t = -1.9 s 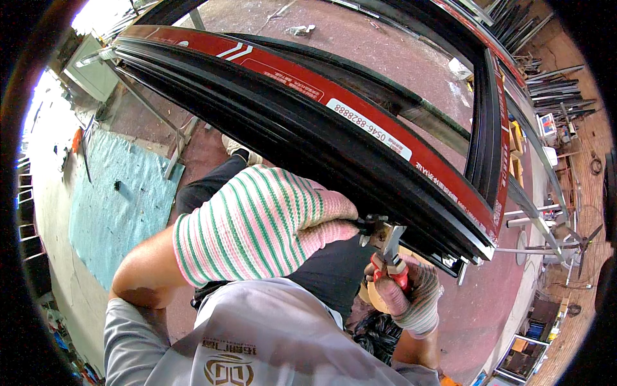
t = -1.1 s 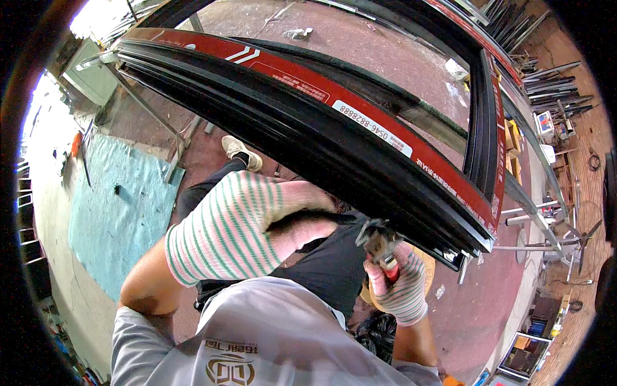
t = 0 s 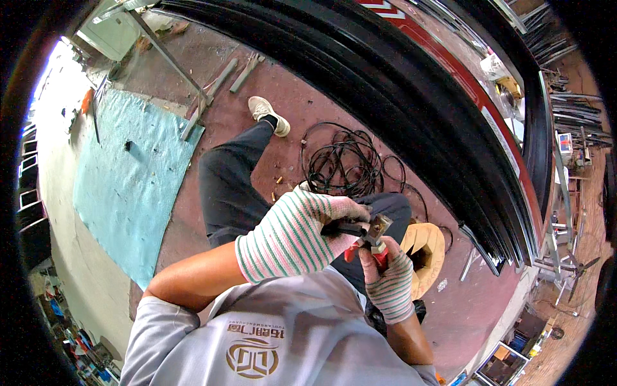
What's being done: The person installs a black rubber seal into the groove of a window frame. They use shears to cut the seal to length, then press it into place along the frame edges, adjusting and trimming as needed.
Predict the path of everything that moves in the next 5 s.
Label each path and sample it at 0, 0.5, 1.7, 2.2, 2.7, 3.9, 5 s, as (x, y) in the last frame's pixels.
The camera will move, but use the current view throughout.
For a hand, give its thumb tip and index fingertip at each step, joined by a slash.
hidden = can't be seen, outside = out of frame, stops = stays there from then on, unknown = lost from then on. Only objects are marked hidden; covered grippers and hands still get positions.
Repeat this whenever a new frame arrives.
red-handled cutting shears: (371, 241) (364, 219) (570, 244) (549, 238) (545, 244) (553, 246) (553, 246)
black window frame with red tape: (424, 101) (424, 101) (424, 101) (424, 101) (424, 101) (415, 112) (415, 115)
thin black rubber seal strip: (347, 229) (309, 170) hidden hidden hidden hidden hidden
left hand: (357, 233)/(364, 224) (317, 171)/(316, 173) (238, 165)/(240, 158) (244, 174)/(244, 168) (275, 176)/(279, 170) (437, 199)/(437, 184) (408, 200)/(392, 223)
right hand: (362, 249)/(366, 240) (368, 235)/(369, 231) (574, 250)/(568, 246) (553, 236)/(551, 238) (539, 243)/(541, 244) (463, 233)/(436, 210) (457, 223)/(443, 206)

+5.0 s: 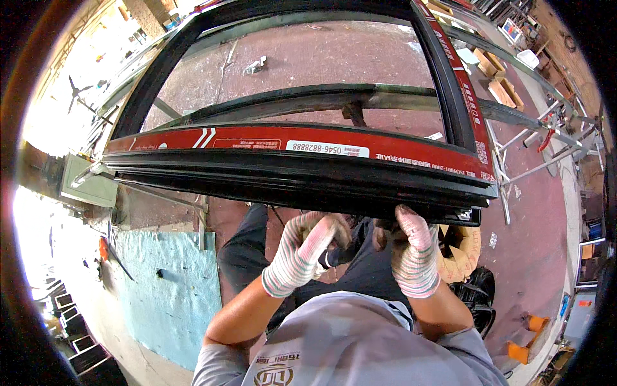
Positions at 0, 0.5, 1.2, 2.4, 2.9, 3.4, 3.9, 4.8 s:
black window frame with red tape: (284, 169) (285, 170) (278, 159) (329, 152) (328, 150) (324, 152) (324, 152) (282, 145)
left hand: (332, 224)/(343, 244) (299, 260)/(303, 265) (161, 185)/(177, 168) (146, 187)/(168, 159) (147, 184)/(172, 153) (147, 184)/(171, 156) (146, 185)/(173, 160) (156, 184)/(174, 162)
right hand: (402, 208)/(387, 200) (420, 220)/(400, 211) (430, 204)/(414, 186) (515, 154)/(501, 126) (520, 160)/(500, 132) (523, 162)/(501, 130) (524, 162)/(501, 131) (517, 176)/(515, 159)

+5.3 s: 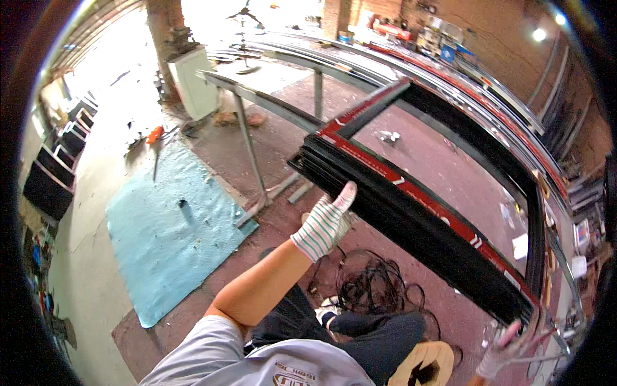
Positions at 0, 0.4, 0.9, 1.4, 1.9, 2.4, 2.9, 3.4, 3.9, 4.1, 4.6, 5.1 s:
black window frame with red tape: (424, 222) (493, 246) stops
left hand: (342, 181)/(351, 175) (330, 236)/(329, 217) (272, 276)/(268, 256) (276, 265)/(273, 245) (284, 273)/(289, 257) (309, 286)/(319, 274) (323, 288)/(334, 277) (318, 264)/(323, 255) (385, 360)/(389, 352) outside (405, 354)/(392, 361) (393, 353)/(386, 362)
right hand: (520, 322)/(535, 307) (485, 338)/(507, 329) outside outside outside outside outside outside outside outside outside outside

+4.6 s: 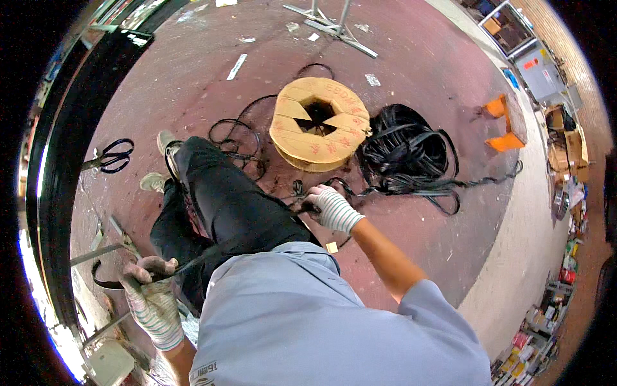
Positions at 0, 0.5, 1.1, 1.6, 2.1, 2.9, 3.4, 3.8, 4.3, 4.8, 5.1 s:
wide black rubber seal strip: (198, 261) (152, 282) (148, 297) (147, 293) (177, 258) (139, 272) (129, 251) (125, 234) (168, 218) (157, 211) (154, 209)
left hand: (118, 281)/(144, 276) (127, 286)/(152, 278) (132, 297)/(153, 289) (133, 301)/(151, 294) (106, 338)/(107, 327) (103, 301)/(98, 280) (103, 298)/(98, 273) (95, 311)/(86, 284) (117, 261)/(112, 244) (123, 232)/(122, 217) (129, 230)/(139, 223)
right hand: (309, 213)/(307, 201) (338, 204)/(325, 191) (340, 193)/(332, 182) (347, 171)/(337, 163) (402, 71)/(398, 64) (381, 97)/(378, 90) (396, 96)/(389, 83) (380, 101)/(374, 88) (333, 132)/(328, 122) (293, 137)/(291, 125) (276, 145)/(275, 133)

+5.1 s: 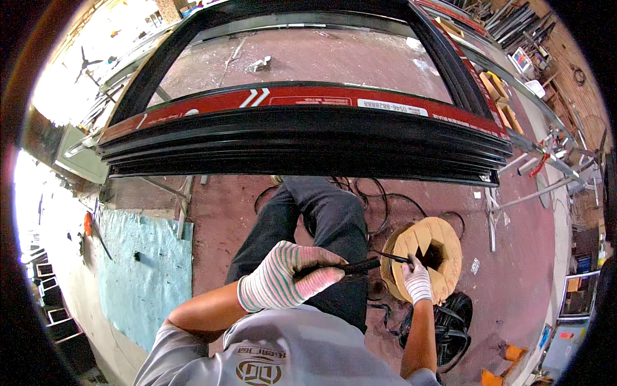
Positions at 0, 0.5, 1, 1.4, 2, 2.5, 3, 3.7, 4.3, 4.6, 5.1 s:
wide black rubber seal strip: (355, 266) (337, 267) (315, 268) (321, 259) (312, 265) (314, 262) (324, 248) (331, 274) (329, 281) stops
black-handled scissors: hidden hidden hidden hidden (326, 180) (349, 198) (384, 257) (372, 296) (369, 305) (368, 308) (366, 310)
left hand: (340, 276)/(341, 267) (328, 275)/(330, 273) (310, 275)/(314, 272) (305, 269)/(312, 272) (305, 271)/(310, 274) (300, 268)/(309, 270) (309, 256)/(319, 252) (325, 280)/(327, 275) (330, 291)/(331, 284) (332, 291)/(329, 287) (330, 290)/(327, 287)
right hand: (406, 266)/(411, 256) (392, 265)/(402, 254) (500, 195)/(497, 193) (387, 180)/(387, 176) (317, 162)/(314, 154) (358, 180)/(333, 190) (374, 283)/(370, 259) (364, 323)/(362, 315) (358, 330)/(365, 324) (360, 333)/(367, 326) (360, 336)/(366, 329)

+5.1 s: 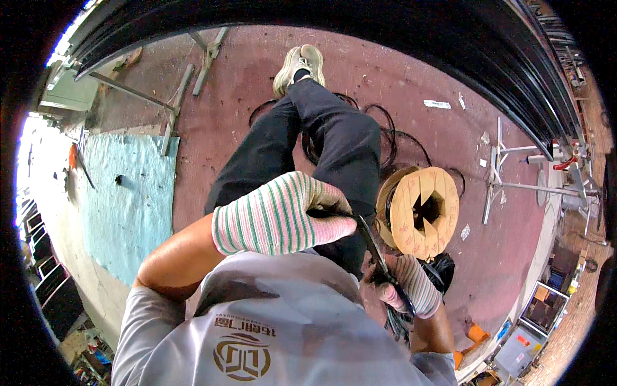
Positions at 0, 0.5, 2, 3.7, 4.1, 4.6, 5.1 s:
wide black rubber seal strip: (342, 213) (341, 214) (342, 216) (343, 218) (343, 217) (341, 218) (348, 229)
left hand: (351, 228)/(341, 223) (348, 229)/(342, 226) (349, 233)/(343, 228) (349, 234)/(341, 230) (351, 233)/(343, 230) (351, 235)/(342, 231) (352, 248)/(353, 236)
right hand: (371, 292)/(371, 280) (368, 289)/(371, 276) (373, 294)/(370, 284) (371, 303)/(366, 285) (361, 303)/(365, 283) (360, 303)/(368, 289) (370, 303)/(362, 284)

